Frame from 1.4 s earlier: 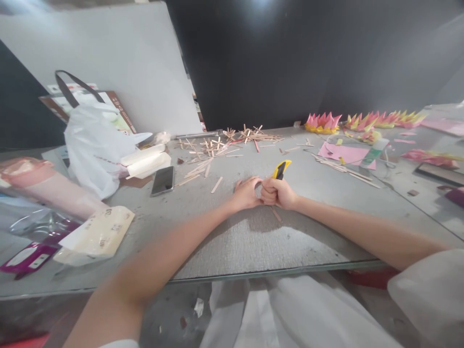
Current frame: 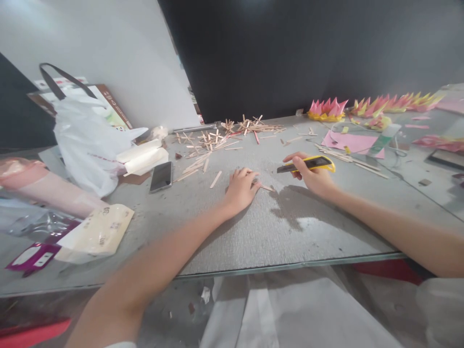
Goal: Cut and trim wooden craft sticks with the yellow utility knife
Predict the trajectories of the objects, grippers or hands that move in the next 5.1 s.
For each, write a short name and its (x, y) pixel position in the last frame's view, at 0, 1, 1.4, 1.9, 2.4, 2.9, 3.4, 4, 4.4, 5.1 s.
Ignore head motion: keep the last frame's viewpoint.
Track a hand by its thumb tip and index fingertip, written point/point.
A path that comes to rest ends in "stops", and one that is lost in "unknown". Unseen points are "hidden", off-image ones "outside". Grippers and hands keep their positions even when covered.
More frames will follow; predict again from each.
yellow and black utility knife: (307, 165) (303, 200) (299, 200) (299, 200) (298, 199) (305, 194) (306, 192) (307, 192) stops
wooden craft stick: (263, 187) (258, 167) (258, 168) (258, 168) (261, 168) (260, 165) stops
left hand: (259, 183)/(259, 179) (267, 173)/(262, 173) (268, 175)/(263, 173) (267, 176)/(262, 173) (266, 178)/(264, 174) (266, 170)/(266, 179) (266, 167)/(267, 181) stops
right hand: (292, 156)/(285, 164) (285, 190)/(277, 185) (283, 190)/(274, 187) (282, 192)/(273, 188) (282, 191)/(274, 187) (283, 186)/(280, 181) (285, 183)/(283, 178) (285, 183)/(283, 178) (286, 183)/(282, 178) (289, 181)/(285, 175)

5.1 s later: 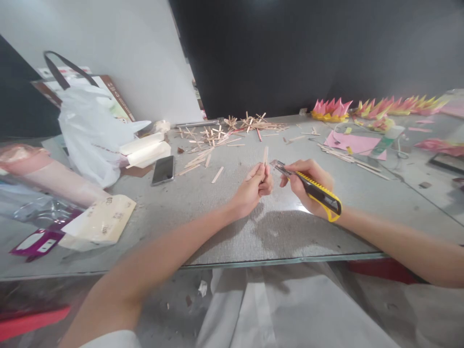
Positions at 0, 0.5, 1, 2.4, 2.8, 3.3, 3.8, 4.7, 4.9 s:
yellow and black utility knife: (311, 189) (299, 178) (302, 179) (305, 191) (305, 191) (307, 188) (305, 186) (307, 181) (308, 179)
wooden craft stick: (265, 159) (271, 175) (264, 167) (267, 160) stops
left hand: (267, 161)/(266, 177) (277, 172)/(274, 189) (276, 170)/(276, 171) (265, 162)/(264, 173) (267, 162)/(262, 176) (267, 162)/(262, 178) (266, 161)/(258, 178) (266, 162)/(257, 174) (266, 163)/(258, 173)
right hand: (291, 178)/(287, 172) (281, 175)/(281, 176) (277, 172)/(280, 176) (283, 181)/(282, 182) (282, 182)/(282, 183) (284, 181)/(278, 179) (285, 178)/(274, 174) (292, 178)/(278, 171) (293, 177)/(280, 169)

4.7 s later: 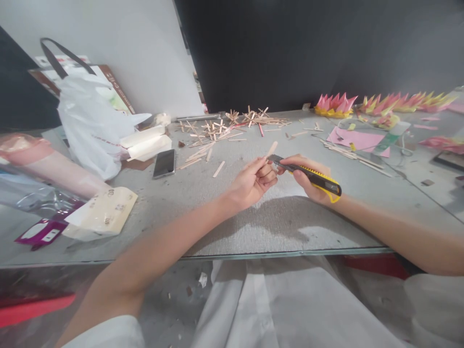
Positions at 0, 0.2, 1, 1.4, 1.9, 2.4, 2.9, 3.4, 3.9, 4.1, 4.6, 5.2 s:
yellow and black utility knife: (309, 176) (310, 174) (311, 185) (309, 189) (312, 185) (294, 192) (295, 183) (289, 180) (287, 178) (285, 182) (282, 186) (281, 189)
wooden craft stick: (270, 153) (271, 152) (274, 157) (274, 158) (272, 155) (278, 159) (278, 161) (274, 164) (271, 171) (270, 176) (271, 184) (261, 174)
left hand: (267, 157)/(258, 169) (267, 157)/(259, 167) (272, 160)/(263, 171) (272, 161)/(266, 171) (270, 159)/(268, 167) (275, 162)/(271, 174) (274, 165)/(271, 174) (274, 166)/(269, 176) (272, 163)/(269, 177) (274, 163)/(270, 177) (272, 166)/(268, 179) (262, 159)/(260, 170)
right hand: (294, 173)/(280, 165) (295, 172)/(281, 163) (293, 184)/(279, 178) (292, 185)/(281, 184) (295, 171)/(284, 156) (281, 176)/(272, 167) (278, 170)/(276, 171) (275, 170)/(276, 174) (276, 172)/(277, 174) (275, 176)/(276, 178) (276, 183)/(277, 183) (276, 185)/(272, 185)

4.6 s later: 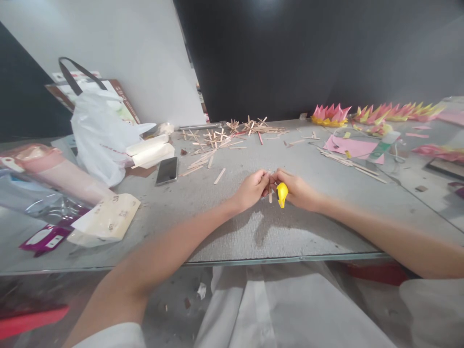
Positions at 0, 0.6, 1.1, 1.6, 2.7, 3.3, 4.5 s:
yellow and black utility knife: (281, 192) (281, 195) (287, 195) (285, 195) (279, 194) (293, 182) (309, 172)
wooden craft stick: (270, 190) (261, 181) (263, 174) (266, 175) (267, 178) (263, 173) (275, 169)
left hand: (272, 173)/(268, 186) (262, 166)/(260, 177) (270, 168)/(262, 177) (274, 172)/(264, 181) (268, 177)/(264, 184) (261, 162)/(255, 173) (272, 170)/(276, 178)
right hand: (276, 189)/(276, 189) (276, 192)/(272, 191) (274, 186)/(267, 180) (275, 186)/(271, 185) (273, 192)/(273, 188) (280, 174)/(279, 176) (292, 166)/(286, 165)

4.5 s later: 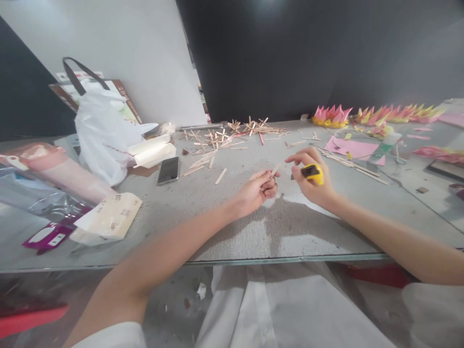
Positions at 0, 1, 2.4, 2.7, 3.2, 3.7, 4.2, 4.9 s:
yellow and black utility knife: (310, 173) (298, 192) (297, 191) (294, 193) (296, 191) (301, 185) (305, 180) (306, 174)
wooden craft stick: (276, 169) (262, 165) (263, 164) stops
left hand: (273, 171)/(276, 178) (265, 164)/(264, 173) (263, 164)/(264, 176) (265, 163)/(263, 176) (265, 162)/(260, 178) (264, 161)/(258, 181) (265, 160)/(259, 181) (266, 161)/(260, 178)
right hand: (293, 166)/(287, 165) (279, 187)/(279, 179) (279, 186)/(279, 179) (278, 187)/(277, 179) (278, 185)/(278, 179) (284, 182)/(283, 177) (289, 176)/(288, 173) (290, 169)/(288, 169)

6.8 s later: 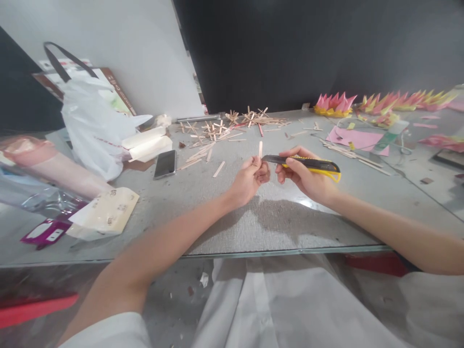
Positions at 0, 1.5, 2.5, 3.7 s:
yellow and black utility knife: (304, 164) (307, 163) (287, 187) (297, 167)
wooden craft stick: (260, 152) (261, 153) (274, 163) (271, 168)
left hand: (262, 154)/(257, 169) (262, 154)/(258, 169) (274, 165)/(269, 177) (275, 171)/(268, 175)
right hand: (287, 158)/(284, 159) (287, 158)/(284, 160) (278, 176)/(271, 174) (276, 168)/(277, 177)

